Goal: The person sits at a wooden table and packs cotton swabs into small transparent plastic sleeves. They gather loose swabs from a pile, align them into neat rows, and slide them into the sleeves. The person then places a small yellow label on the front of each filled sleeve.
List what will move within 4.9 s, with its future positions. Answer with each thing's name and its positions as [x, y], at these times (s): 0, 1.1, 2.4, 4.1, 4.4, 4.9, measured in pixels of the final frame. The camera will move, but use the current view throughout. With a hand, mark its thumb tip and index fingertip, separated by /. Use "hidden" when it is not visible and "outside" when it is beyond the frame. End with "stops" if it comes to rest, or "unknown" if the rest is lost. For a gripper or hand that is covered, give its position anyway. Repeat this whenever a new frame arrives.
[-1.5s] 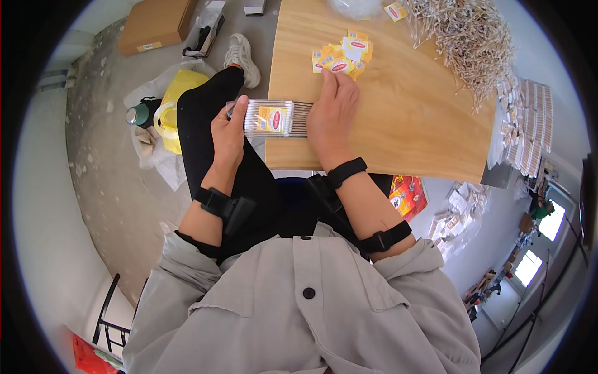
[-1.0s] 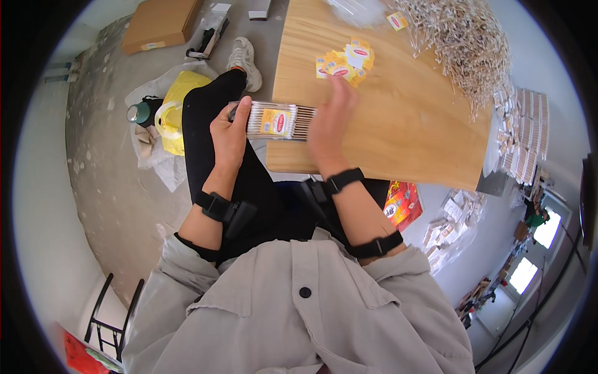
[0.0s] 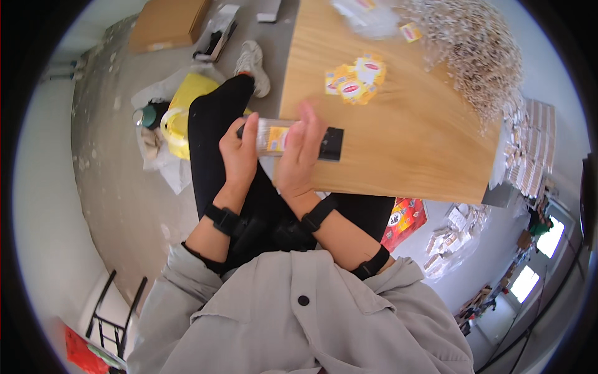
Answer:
bunch of cotton swabs: hidden [445, 85] [410, 116] [398, 130] stops
left hand: [254, 116]/[258, 128] [348, 161]/[357, 149] [396, 140]/[403, 113] [388, 165]/[402, 113] [382, 160]/[393, 104] [389, 146]/[397, 102]
right hand: [295, 125]/[306, 104] [438, 83]/[446, 79] [405, 109]/[424, 100] [411, 121]/[411, 113] [416, 122]/[415, 114] [430, 122]/[418, 104]

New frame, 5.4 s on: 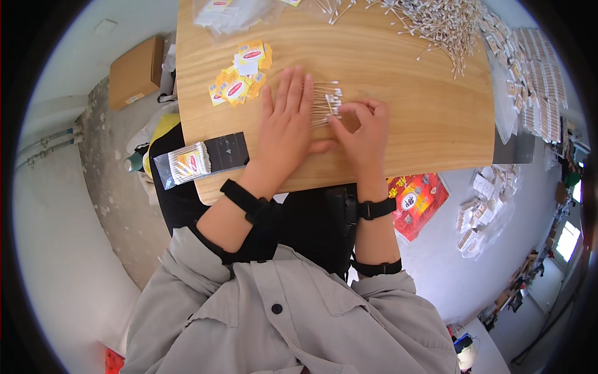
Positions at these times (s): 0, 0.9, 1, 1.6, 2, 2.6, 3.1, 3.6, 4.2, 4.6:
left hand: [330, 140]/[307, 76] [304, 142]/[277, 91] [315, 146]/[287, 95] [317, 153]/[287, 100] [321, 166]/[302, 105] [320, 168]/[293, 105] [323, 169]/[305, 108] [317, 179]/[302, 116] [317, 180]/[302, 120] [327, 181]/[314, 122]
right hand: [336, 116]/[345, 110] [373, 99]/[367, 87] [370, 107]/[363, 91] [370, 107]/[360, 88] [332, 122]/[336, 112] [333, 114]/[337, 108] [333, 112]/[335, 107] [338, 127]/[343, 116] [331, 130]/[337, 126] [330, 114]/[334, 107]

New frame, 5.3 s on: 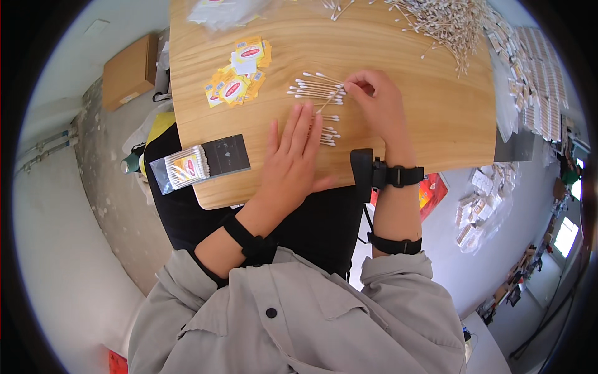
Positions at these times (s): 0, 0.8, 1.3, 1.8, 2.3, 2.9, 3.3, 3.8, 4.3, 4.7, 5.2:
left hand: [330, 176]/[321, 118] [306, 108]/[302, 104] [319, 136]/[320, 104] [323, 160]/[311, 100] unknown
right hand: [348, 84]/[349, 81] [366, 84]/[364, 77] [342, 79]/[341, 71] [341, 113]/[344, 103] [340, 113]/[344, 105] [325, 89]/[327, 81] [329, 80]/[331, 77] [369, 68]/[366, 60] [395, 92]/[378, 73] [382, 95]/[369, 75] [359, 101]/[346, 78]

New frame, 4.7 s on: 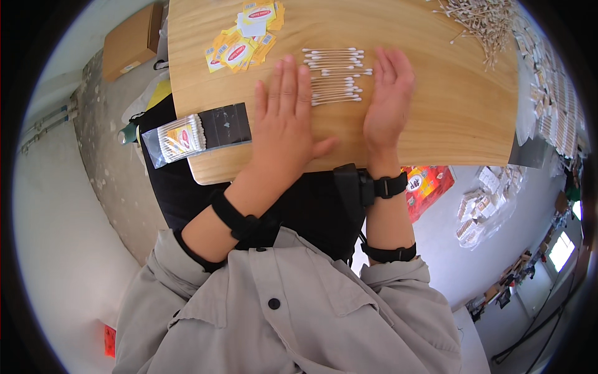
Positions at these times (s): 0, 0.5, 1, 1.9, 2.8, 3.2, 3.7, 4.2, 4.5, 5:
bunch of cotton swabs: [334, 79] [325, 78] [325, 82] [317, 81] [328, 82] [329, 79] [328, 78] [330, 77] [322, 84] [299, 103]
left hand: [332, 138]/[300, 66] [334, 143]/[308, 72] [340, 145]/[324, 78] [322, 139]/[281, 73] [336, 140]/[314, 77] [341, 137]/[316, 76] [342, 138]/[318, 75] [340, 135]/[321, 75] [329, 139]/[312, 77] [312, 144]/[288, 89]
right hand: [407, 74]/[393, 51] [380, 77]/[367, 51] [392, 89]/[376, 63] [361, 78]/[359, 53] [364, 81]/[373, 66] [353, 77]/[346, 70] [358, 71]/[353, 58] [360, 70]/[350, 53] [362, 73]/[350, 54] [330, 84]/[322, 62]

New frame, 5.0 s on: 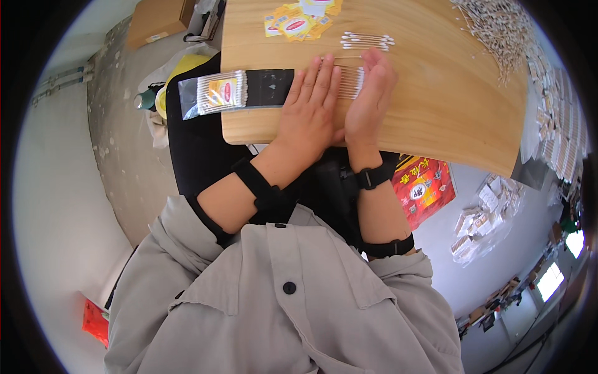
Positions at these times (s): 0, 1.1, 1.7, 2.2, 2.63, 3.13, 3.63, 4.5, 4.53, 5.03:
clear plastic sleeve of swabs with yellow label: [216, 93] [216, 93] [216, 93] [216, 93] [216, 93] [226, 91] [231, 93] [236, 93] stops
bunch of cotton swabs: [344, 81] [319, 85] [293, 87] [287, 85] [283, 87] [272, 87] [272, 88] [263, 89] stops
left hand: [346, 124]/[336, 67] [335, 133]/[314, 71] [307, 135]/[281, 74] [307, 134]/[279, 72] [300, 135]/[277, 75] [189, 79]/[191, 84] [204, 75]/[220, 81] stops
right hand: [378, 68]/[371, 51] [335, 71]/[334, 63] [313, 62]/[315, 45] [307, 58]/[315, 31] [304, 55]/[307, 30] [301, 56]/[304, 34] [303, 56]/[305, 34] [291, 57]/[287, 33] [291, 57]/[287, 33] [297, 59]/[306, 36]

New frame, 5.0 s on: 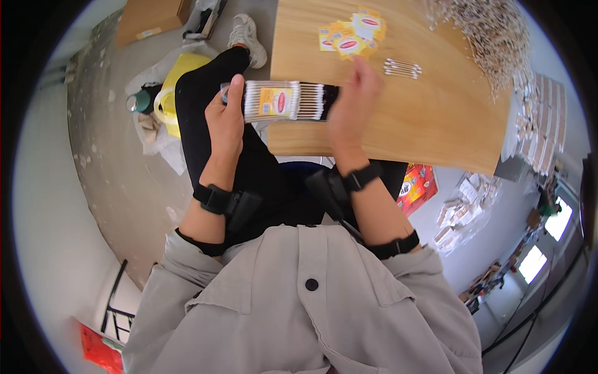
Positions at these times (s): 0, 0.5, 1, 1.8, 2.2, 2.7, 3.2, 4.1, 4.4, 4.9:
clear plastic sleeve of swabs with yellow label: [269, 101] [273, 100] [275, 101] [273, 100] [269, 99] [252, 101] [184, 114] [257, 144] [279, 119] [302, 114]
left hand: [235, 77]/[248, 85] [242, 78]/[253, 88] [237, 78]/[253, 88] [234, 80]/[248, 92] [258, 101]/[259, 101] [270, 95]/[264, 86] [206, 109]/[202, 97] [263, 133]/[266, 113] [284, 108]/[289, 88] [307, 106]/[312, 87]
right hand: [345, 77]/[354, 56] [327, 84]/[332, 62] [335, 76]/[329, 54] [315, 65]/[300, 43] [333, 66]/[321, 43] [288, 68]/[277, 46] [188, 92]/[191, 51] [323, 151]/[330, 140] [319, 165]/[327, 149] [348, 143]/[351, 131]

